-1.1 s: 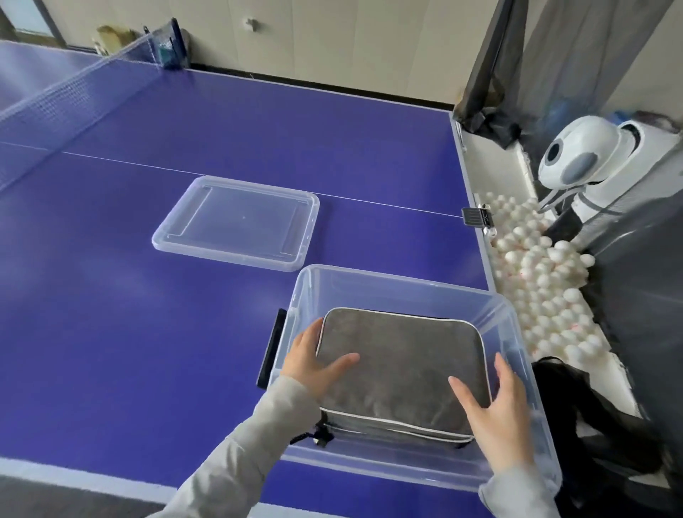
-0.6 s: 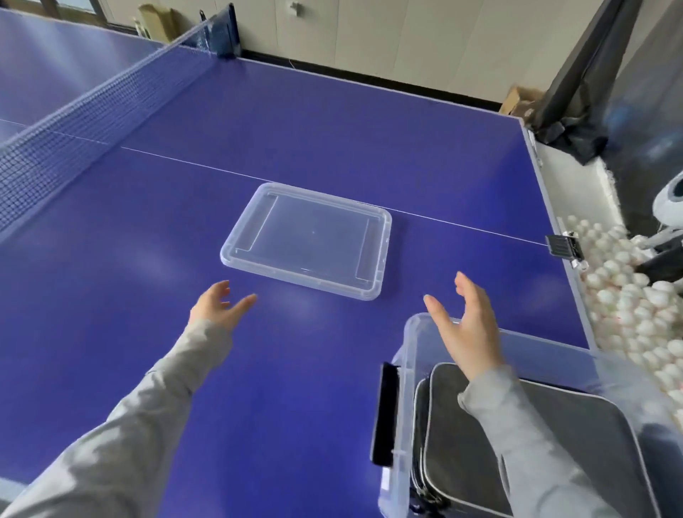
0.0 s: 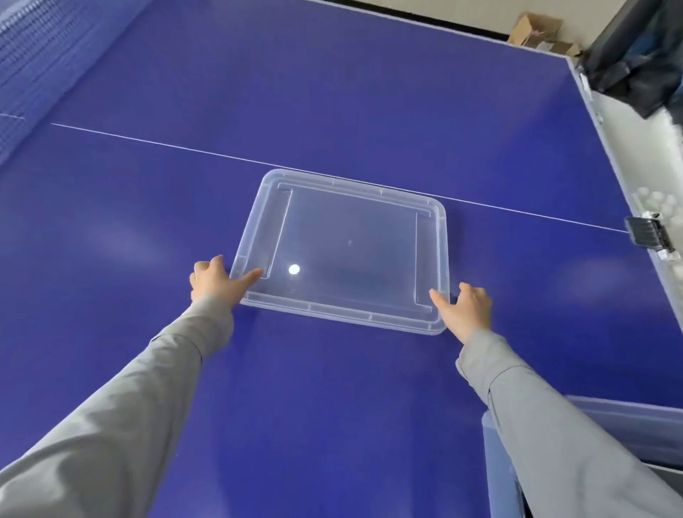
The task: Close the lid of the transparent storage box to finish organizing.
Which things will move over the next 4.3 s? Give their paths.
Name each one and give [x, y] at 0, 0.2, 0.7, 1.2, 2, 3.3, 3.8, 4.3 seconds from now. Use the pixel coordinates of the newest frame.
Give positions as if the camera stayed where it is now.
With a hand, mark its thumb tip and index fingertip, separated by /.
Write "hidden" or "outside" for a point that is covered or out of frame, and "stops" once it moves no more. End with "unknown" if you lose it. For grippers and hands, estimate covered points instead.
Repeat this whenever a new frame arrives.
transparent plastic box lid: [345, 249] [346, 248] [362, 245] [602, 356] outside outside outside outside
left hand: [261, 267]/[222, 259] [270, 265]/[238, 254] [279, 269]/[233, 260] [495, 432]/[424, 400] outside outside outside outside/[636, 515]
right hand: [433, 289]/[460, 291] [427, 294]/[451, 291] [459, 279]/[488, 268] outside outside outside outside outside

